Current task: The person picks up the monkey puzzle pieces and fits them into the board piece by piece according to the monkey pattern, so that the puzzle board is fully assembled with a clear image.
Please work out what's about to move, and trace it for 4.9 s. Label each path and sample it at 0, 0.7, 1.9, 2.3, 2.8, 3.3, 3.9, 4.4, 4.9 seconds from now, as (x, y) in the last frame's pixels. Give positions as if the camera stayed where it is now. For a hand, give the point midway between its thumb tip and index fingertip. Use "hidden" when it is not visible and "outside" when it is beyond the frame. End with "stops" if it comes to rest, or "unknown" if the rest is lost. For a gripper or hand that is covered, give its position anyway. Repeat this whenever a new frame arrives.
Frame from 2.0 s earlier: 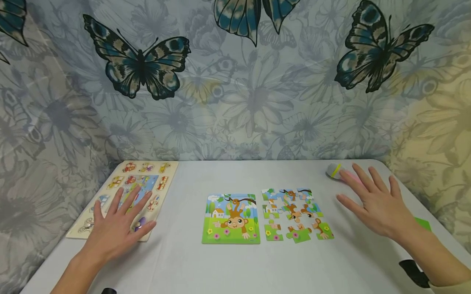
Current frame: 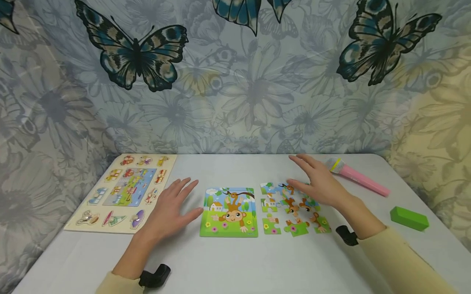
corner puzzle piece with white cloud and treetop: (267, 188) (267, 188) (268, 189) (267, 187) (268, 186) (269, 185) (253, 188) (238, 190) (224, 192)
left hand: (205, 196) (213, 209) unknown
right hand: (296, 170) (274, 178) (272, 189) (272, 188) (272, 185) (274, 181) (259, 184) (243, 187) (229, 189)

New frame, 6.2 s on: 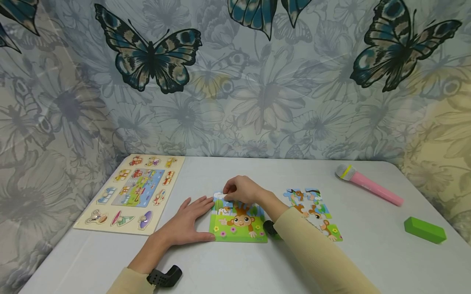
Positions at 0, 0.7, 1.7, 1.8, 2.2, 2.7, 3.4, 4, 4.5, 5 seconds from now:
right hand: (230, 198) (233, 202) (233, 202) (232, 202) (232, 202) (233, 194) (255, 180) (282, 177) (295, 185) (299, 192)

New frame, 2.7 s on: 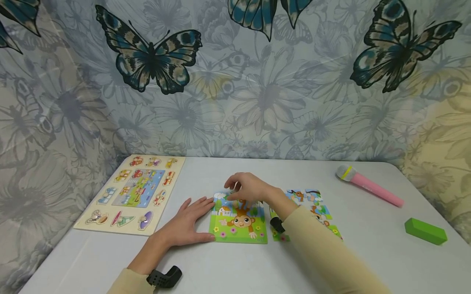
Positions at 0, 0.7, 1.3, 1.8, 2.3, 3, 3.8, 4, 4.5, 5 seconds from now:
edge puzzle piece with branch and monkey legs: (296, 195) (296, 195) (296, 195) (296, 195) (295, 195) (294, 196) (295, 194) (295, 193) (288, 187) (268, 190)
right hand: (233, 195) (255, 181) (282, 178) (295, 185) (299, 193) (300, 196) (302, 191) (303, 190) (296, 184) (276, 185)

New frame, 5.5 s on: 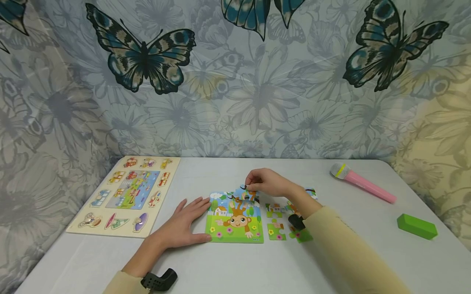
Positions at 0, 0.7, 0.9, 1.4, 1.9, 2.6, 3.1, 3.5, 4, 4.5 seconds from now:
edge puzzle piece with branch and monkey legs: (247, 194) (237, 199) stops
right hand: (254, 189) (243, 195) (241, 195) (240, 199) (239, 200) (239, 201) (245, 205) (245, 204) (245, 203) (250, 191)

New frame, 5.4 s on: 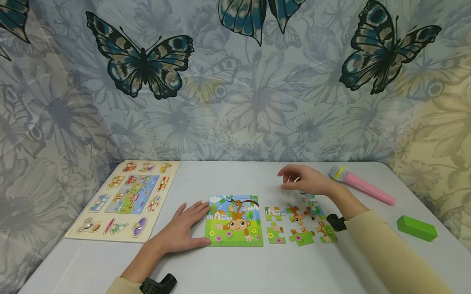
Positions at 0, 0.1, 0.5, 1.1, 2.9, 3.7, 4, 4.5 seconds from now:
corner puzzle piece with branch and blue sky: (308, 198) (308, 198) (308, 198) (308, 196) (312, 194) (290, 192) (276, 193) (257, 197)
right hand: (287, 183) (290, 183) (302, 184) (313, 193) (318, 190) (297, 187) (284, 188) (265, 193)

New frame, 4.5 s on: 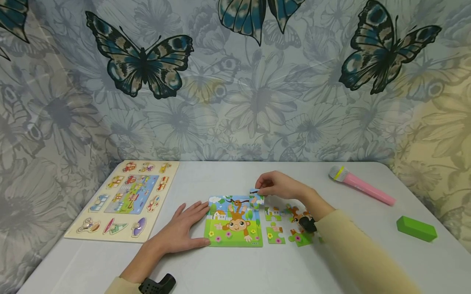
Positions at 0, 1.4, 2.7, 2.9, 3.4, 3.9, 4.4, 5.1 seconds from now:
right hand: (265, 193) (253, 201) (253, 200) (256, 195) (269, 190) (282, 204) (283, 214) (282, 214)

